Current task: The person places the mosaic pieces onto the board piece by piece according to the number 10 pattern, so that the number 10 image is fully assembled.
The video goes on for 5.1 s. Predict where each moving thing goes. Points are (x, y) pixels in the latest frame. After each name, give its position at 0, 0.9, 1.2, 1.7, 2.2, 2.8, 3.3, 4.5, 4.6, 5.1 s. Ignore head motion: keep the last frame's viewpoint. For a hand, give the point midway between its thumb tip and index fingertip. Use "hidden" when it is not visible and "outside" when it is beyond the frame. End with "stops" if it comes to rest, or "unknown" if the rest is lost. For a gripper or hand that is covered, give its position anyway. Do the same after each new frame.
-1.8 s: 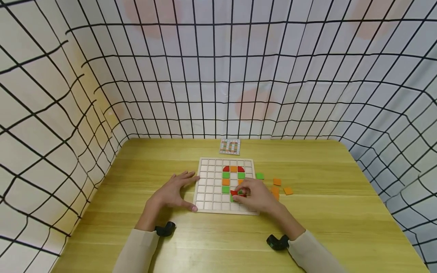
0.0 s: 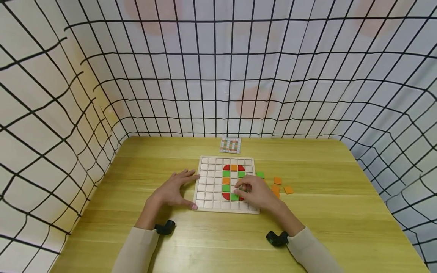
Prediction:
orange square tile: (289, 190) hidden hidden (290, 190) (285, 186) (242, 170) (213, 165) (204, 166) stops
right hand: (238, 191) (274, 183) (283, 185) (290, 190) (288, 187) (246, 171) (216, 165) (211, 164) (213, 164) (231, 168)

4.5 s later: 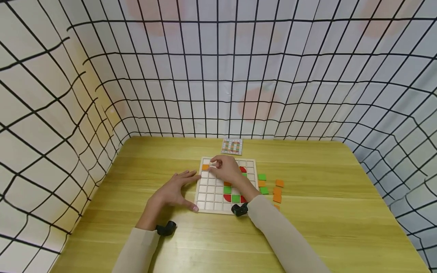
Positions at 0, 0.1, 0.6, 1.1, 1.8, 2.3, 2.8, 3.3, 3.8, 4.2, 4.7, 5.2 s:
green square tile: (262, 177) (262, 177) hidden hidden (264, 176) (264, 176) (259, 173) (241, 169) (221, 169) (216, 167) stops
right hand: (213, 165) (215, 165) (233, 169) (258, 174) (270, 174) (269, 177) (264, 173) (245, 171) (226, 170) (220, 168) stops

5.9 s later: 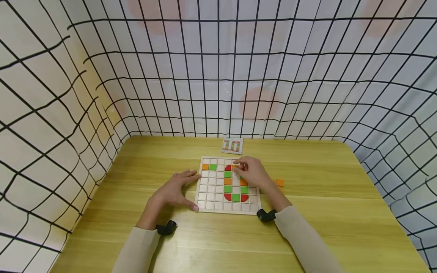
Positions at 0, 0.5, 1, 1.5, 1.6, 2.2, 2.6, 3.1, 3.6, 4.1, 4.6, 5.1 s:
orange square tile: (279, 183) (279, 183) (279, 183) (282, 182) (282, 182) (281, 180) (270, 175) (247, 172) (225, 171) (215, 173) stops
right hand: (236, 167) (265, 172) (283, 180) (286, 182) (286, 182) (285, 180) (273, 176) (251, 173) (228, 171) (219, 174) stops

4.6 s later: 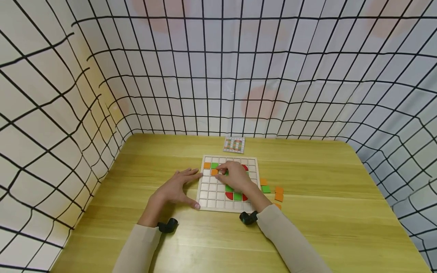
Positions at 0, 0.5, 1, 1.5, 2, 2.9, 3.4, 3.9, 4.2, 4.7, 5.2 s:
green square tile: (266, 189) (266, 189) (266, 189) (266, 189) (266, 189) (265, 191) (266, 187) (249, 179) (238, 178) (219, 179) (215, 179)
right hand: (218, 173) (218, 173) (231, 173) (253, 176) (268, 186) (270, 192) (270, 189) (253, 182) (241, 181) (223, 181) (219, 180)

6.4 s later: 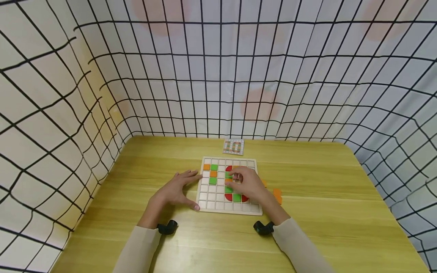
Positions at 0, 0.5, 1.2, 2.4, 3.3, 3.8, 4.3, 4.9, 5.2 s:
orange square tile: hidden hidden (263, 184) (252, 181) (220, 186) (214, 188) stops
right hand: (230, 180) (248, 181) (266, 184) (254, 182) (223, 187) (217, 188) (215, 188) (225, 186) (242, 183)

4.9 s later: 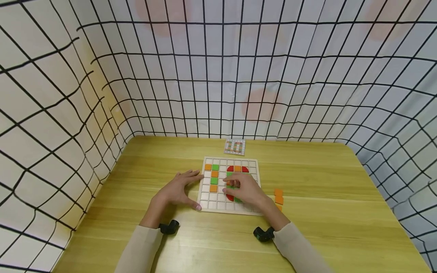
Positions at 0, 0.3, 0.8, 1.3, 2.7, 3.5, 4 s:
orange square tile: (278, 193) (278, 192) (279, 192) (280, 192) (287, 189) (263, 183) (239, 186)
right hand: (226, 186) (244, 183) (273, 186) (283, 192) (291, 189) (266, 184) (243, 188)

